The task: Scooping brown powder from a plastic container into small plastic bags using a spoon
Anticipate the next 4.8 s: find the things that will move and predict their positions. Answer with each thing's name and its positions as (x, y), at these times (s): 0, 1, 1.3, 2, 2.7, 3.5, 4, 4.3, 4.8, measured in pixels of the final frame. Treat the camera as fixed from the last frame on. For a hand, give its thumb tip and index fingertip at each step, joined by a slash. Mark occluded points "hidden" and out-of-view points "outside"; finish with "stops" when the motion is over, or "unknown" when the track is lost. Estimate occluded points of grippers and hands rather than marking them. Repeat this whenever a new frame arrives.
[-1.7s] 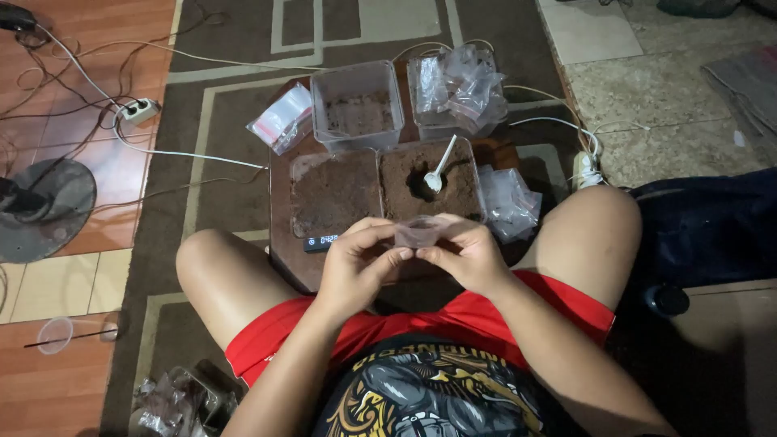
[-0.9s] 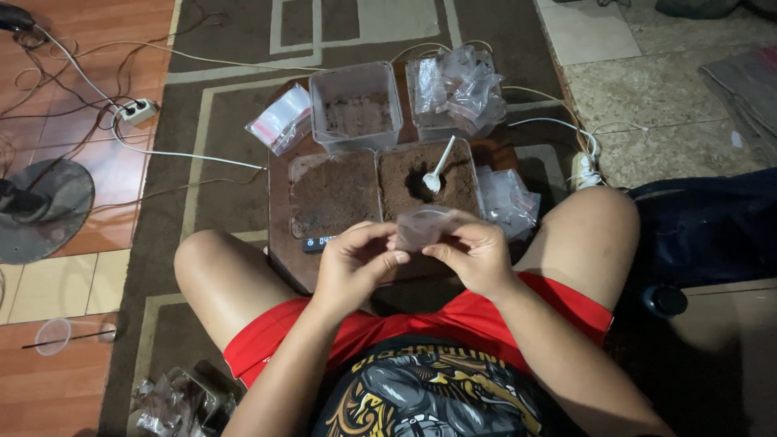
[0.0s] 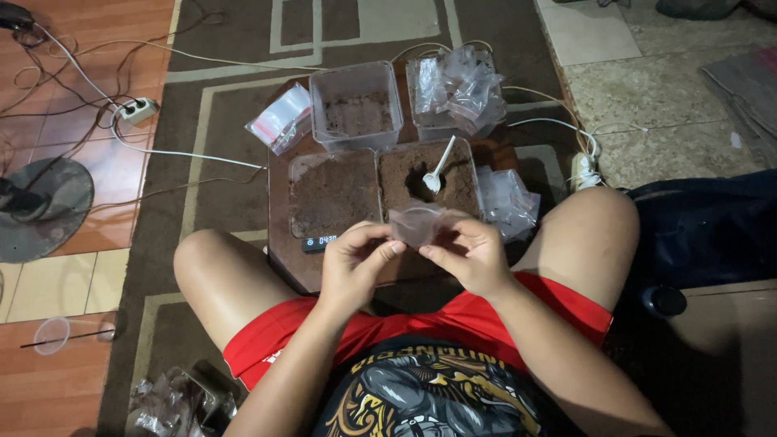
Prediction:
small zip bag filled with brown powder: (415, 227) (409, 233) (416, 229) (409, 233) stops
left hand: (405, 247)/(400, 234) (416, 266)/(399, 224) (423, 263)/(401, 211) (421, 260)/(400, 221) (414, 266)/(398, 229) (416, 260)/(406, 251) (419, 257)/(408, 251) (415, 260)/(407, 238) (415, 262)/(403, 237)
right hand: (418, 250)/(427, 238) (421, 258)/(428, 227) (424, 254)/(433, 224) (421, 260)/(429, 227) (411, 264)/(419, 260) (414, 260)/(419, 252) (412, 253)/(418, 249) (416, 249)/(422, 246) (415, 262)/(420, 246)

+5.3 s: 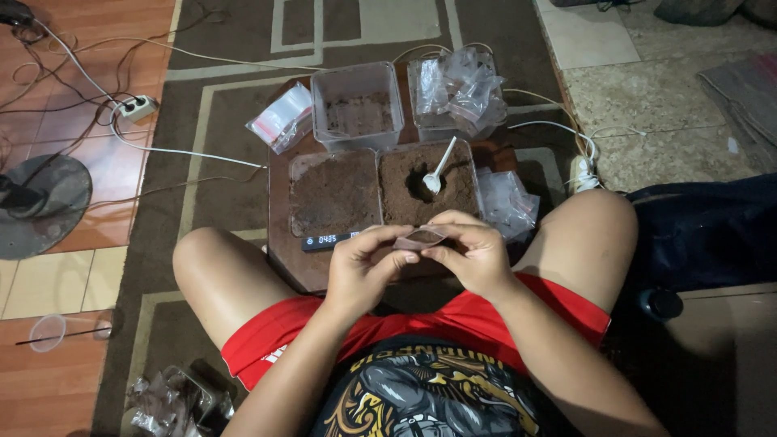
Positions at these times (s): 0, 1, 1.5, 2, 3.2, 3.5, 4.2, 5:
left hand: (419, 260)/(411, 235) (414, 256)/(408, 238) (418, 258)/(413, 233) (416, 255)/(414, 250) (424, 260)/(421, 221) (428, 261)/(424, 228) (412, 250)/(414, 237) (406, 240)/(411, 222)

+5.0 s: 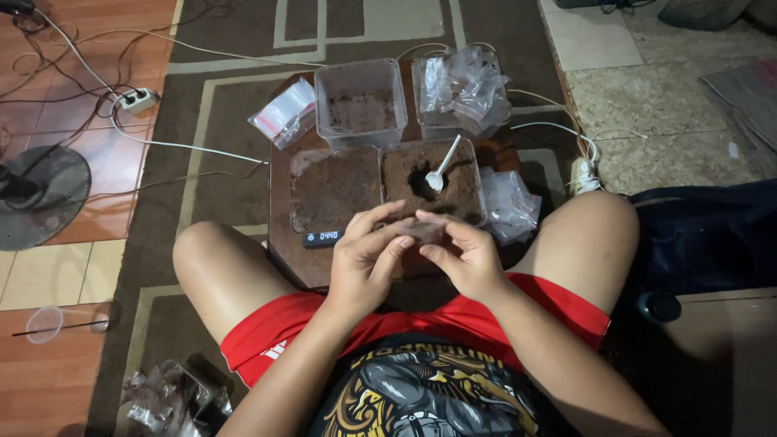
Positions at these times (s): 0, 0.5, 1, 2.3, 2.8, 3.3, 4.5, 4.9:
small zip bag filled with brown powder: (422, 231) (419, 226) (446, 226) (436, 181) (433, 183) (432, 186) (421, 174) (420, 177)
left hand: (410, 238)/(415, 221) (412, 238)/(416, 214) (412, 253)/(413, 212) (240, 214)/(227, 206) (241, 214)/(227, 207) (238, 213)/(225, 207) (421, 227)/(388, 163) (419, 222)/(380, 160)
right hand: (415, 253)/(417, 223) (420, 245)/(411, 233) (424, 247)/(438, 193) (430, 198)/(433, 168) (430, 198)/(431, 164) (428, 200)/(433, 169) (419, 197)/(442, 153) (419, 197)/(451, 153)

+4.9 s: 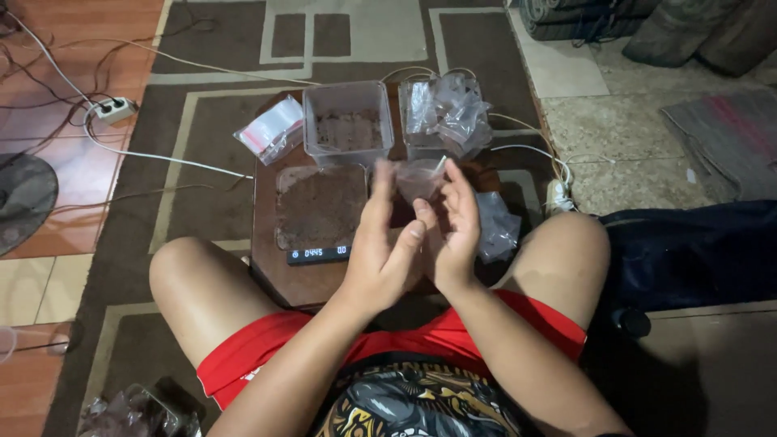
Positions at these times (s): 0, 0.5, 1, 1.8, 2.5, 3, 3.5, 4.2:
small zip bag filled with brown powder: (419, 183) (416, 182) (401, 196) (376, 208) (321, 178) (323, 181) (325, 178) (335, 181)
left hand: (420, 227)/(383, 164) (431, 238)/(368, 164) (421, 223)/(401, 180) (388, 231)/(380, 213) (322, 189)/(317, 174) (331, 194)/(321, 175) (325, 191)/(321, 172) (320, 166)/(314, 151)
right hand: (417, 203)/(451, 161) (416, 201)/(459, 158) (399, 214)/(436, 165) (395, 217)/(419, 165) (476, 197)/(494, 162) (478, 194)/(492, 163) (478, 194)/(492, 164) (474, 197)/(486, 169)

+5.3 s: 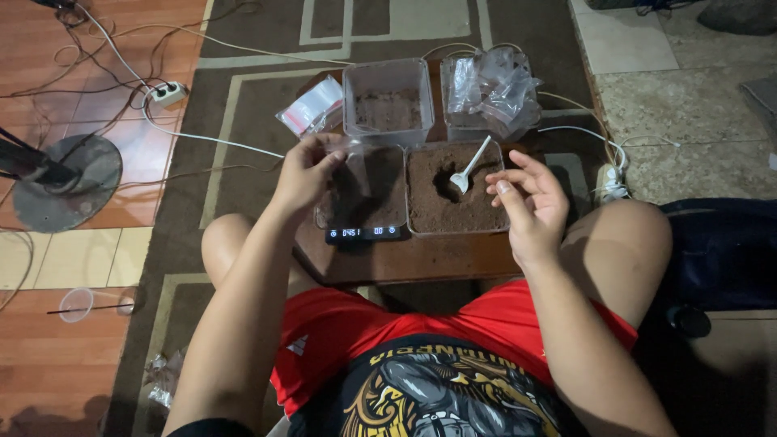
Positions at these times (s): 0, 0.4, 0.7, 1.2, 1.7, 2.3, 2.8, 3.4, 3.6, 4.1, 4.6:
small zip bag filled with brown powder: (351, 168) (352, 175) (353, 175) (353, 175) (355, 174) (356, 173) (361, 150) (374, 73) (375, 75) (372, 117) (361, 124)
left hand: (342, 153)/(339, 137) (350, 162)/(346, 148) (349, 158)/(345, 145) (341, 148)/(339, 147) (350, 160)/(347, 156) (346, 162)/(342, 153) (350, 137)/(347, 128) (359, 53)/(364, 50) (364, 46)/(374, 34) (363, 103)/(373, 101) (366, 91)/(370, 85)
right hand: (501, 184)/(513, 155) (502, 183)/(514, 153) (501, 183)/(513, 154) (502, 183)/(513, 154) (502, 183)/(513, 156) (501, 182)/(513, 154) (503, 181)/(515, 153) (509, 181)/(519, 149) (512, 179)/(521, 146) (525, 175)/(531, 140) (570, 161)/(578, 144)

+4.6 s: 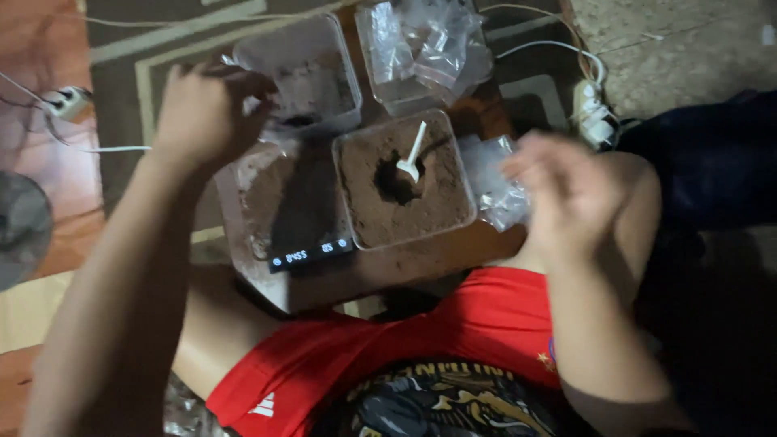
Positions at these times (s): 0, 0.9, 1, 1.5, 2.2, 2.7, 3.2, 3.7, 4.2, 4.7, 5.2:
empty clear zip bag with red strip: hidden (485, 176) (482, 170) (479, 252) (351, 315) (333, 345) (261, 327) (165, 303) (173, 304) (192, 299) (200, 301)
left hand: (263, 105)/(267, 94) (169, 352)/(118, 337) (170, 375)/(121, 361) (218, 424)/(181, 410) (320, 339)/(313, 320) (326, 357)/(312, 358) (250, 340)/(230, 352) (145, 324)/(137, 340) (159, 321)/(147, 333) (173, 316)/(159, 325) (181, 318)/(168, 327)
right hand: (528, 168)/(535, 147) (506, 187)/(507, 157) (508, 178)/(511, 148) (510, 268)/(516, 201) (382, 349)/(382, 281) (408, 320)/(414, 258) (412, 299)/(419, 250) (416, 268)/(422, 234) (381, 234)/(391, 169) (401, 213)/(406, 178) (428, 206)/(431, 152)

